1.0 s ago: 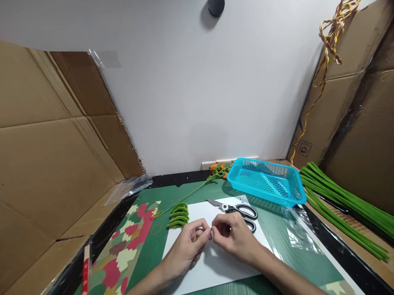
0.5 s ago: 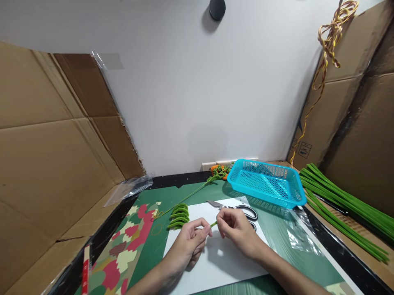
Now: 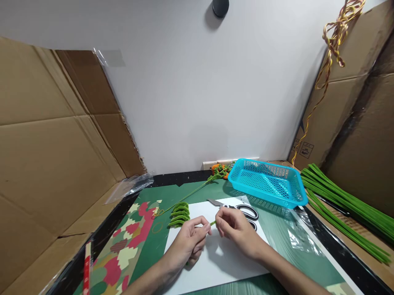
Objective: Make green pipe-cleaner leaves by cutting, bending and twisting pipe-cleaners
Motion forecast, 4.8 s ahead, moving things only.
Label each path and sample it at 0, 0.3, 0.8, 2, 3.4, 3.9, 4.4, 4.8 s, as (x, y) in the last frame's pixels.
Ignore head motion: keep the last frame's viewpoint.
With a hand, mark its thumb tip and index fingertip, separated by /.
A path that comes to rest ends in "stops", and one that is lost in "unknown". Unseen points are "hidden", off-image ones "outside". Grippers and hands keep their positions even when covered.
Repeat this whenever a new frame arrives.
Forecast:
short green pipe-cleaner piece: (189, 263) (192, 250) (196, 232) (206, 236) (214, 216) stops
left hand: (211, 221)/(208, 233) (213, 223)/(210, 235) (202, 217)/(202, 207) (211, 223)/(202, 239) (206, 214)/(202, 226) (204, 211)/(199, 222) (204, 213)/(202, 222) (206, 215)/(204, 224)
right hand: (213, 219)/(218, 230) (213, 220)/(219, 229) (222, 213)/(228, 223) (212, 232)/(214, 237) (225, 215)/(231, 224) (222, 217)/(227, 226) (220, 220)/(227, 229) (221, 219)/(229, 229)

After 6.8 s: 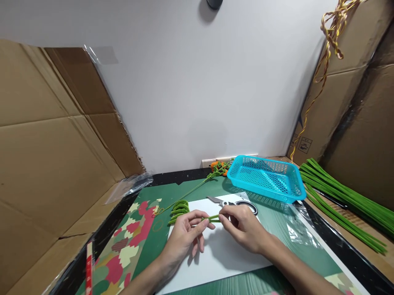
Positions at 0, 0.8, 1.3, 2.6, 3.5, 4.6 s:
short green pipe-cleaner piece: (214, 220) (218, 213) (217, 222) (217, 237) (217, 241) (210, 223)
left hand: (211, 218)/(209, 219) (208, 215)/(210, 210) (219, 230)/(219, 245) (216, 250)/(215, 216) (220, 260)/(216, 221) (212, 225)/(208, 222)
right hand: (221, 216)/(223, 226) (223, 206)/(224, 211) (218, 213)/(221, 215) (212, 229)/(213, 225) (210, 233)/(213, 226) (211, 226)/(212, 223)

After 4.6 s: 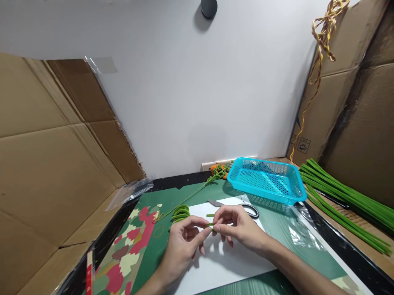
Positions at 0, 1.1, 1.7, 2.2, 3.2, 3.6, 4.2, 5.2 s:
left hand: (214, 229)/(209, 227) (211, 224)/(209, 234) (210, 224)/(208, 234) (210, 221)/(206, 233) (210, 222)/(207, 232) (210, 222)/(206, 233) (212, 226)/(209, 234) (213, 228)/(210, 238)
right hand: (212, 231)/(214, 227) (222, 233)/(216, 238) (221, 230)/(218, 237) (217, 225)/(214, 232) (224, 231)/(220, 240) (221, 227)/(220, 239) (217, 229)/(217, 230) (215, 228)/(216, 231)

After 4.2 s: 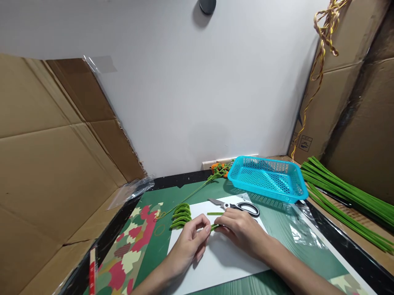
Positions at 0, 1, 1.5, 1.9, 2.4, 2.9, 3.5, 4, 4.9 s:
left hand: (212, 224)/(209, 233) (213, 226)/(211, 236) (213, 226)/(209, 235) (213, 226)/(210, 236) (213, 226)/(210, 236) (213, 226)/(210, 236) (214, 224)/(210, 234) (213, 223)/(211, 230) (218, 232)/(213, 231)

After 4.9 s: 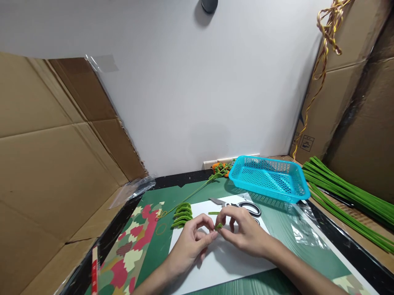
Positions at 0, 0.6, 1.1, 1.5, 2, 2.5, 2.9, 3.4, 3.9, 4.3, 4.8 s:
short green pipe-cleaner piece: (219, 227) (217, 223) (218, 225) (216, 226) (215, 224) (216, 226) (214, 222) (215, 221) (214, 220) (216, 225) (215, 224)
left hand: (219, 231)/(214, 231) (216, 227)/(213, 231) (216, 227)/(214, 230) (217, 225)/(215, 231) (216, 223)/(213, 233) (217, 223)/(214, 232) (215, 221)/(214, 225) (213, 225)/(213, 229) (213, 216)/(211, 225) (214, 219)/(213, 230) (216, 224)/(215, 230)
right hand: (221, 230)/(219, 230) (217, 227)/(217, 229) (217, 230)/(216, 234) (216, 224)/(218, 239) (218, 229)/(211, 223) (218, 225)/(217, 230) (215, 221)/(217, 234) (214, 218)/(216, 232) (219, 222)/(214, 220) (222, 225)/(216, 225) (216, 224)/(218, 229)

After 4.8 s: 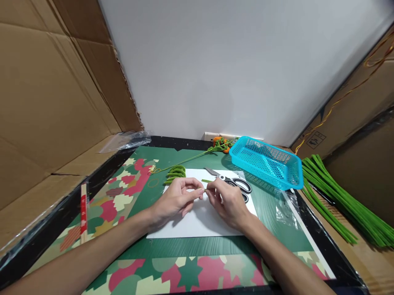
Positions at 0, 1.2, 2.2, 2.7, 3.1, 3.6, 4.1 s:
short green pipe-cleaner piece: (206, 190) (208, 192) (212, 198) (211, 191) (211, 190) (210, 196) (209, 196)
left hand: (207, 190)/(204, 194) (208, 191)/(207, 197) (213, 196)/(210, 207) (210, 193)/(209, 195) (210, 193)/(210, 197) (209, 197)/(210, 206) (210, 200)/(209, 209)
right hand: (207, 190)/(207, 195) (211, 191)/(209, 197) (215, 196)/(218, 206) (211, 189)/(216, 201) (215, 192)/(214, 196) (213, 196)/(211, 199) (212, 194)/(210, 197)

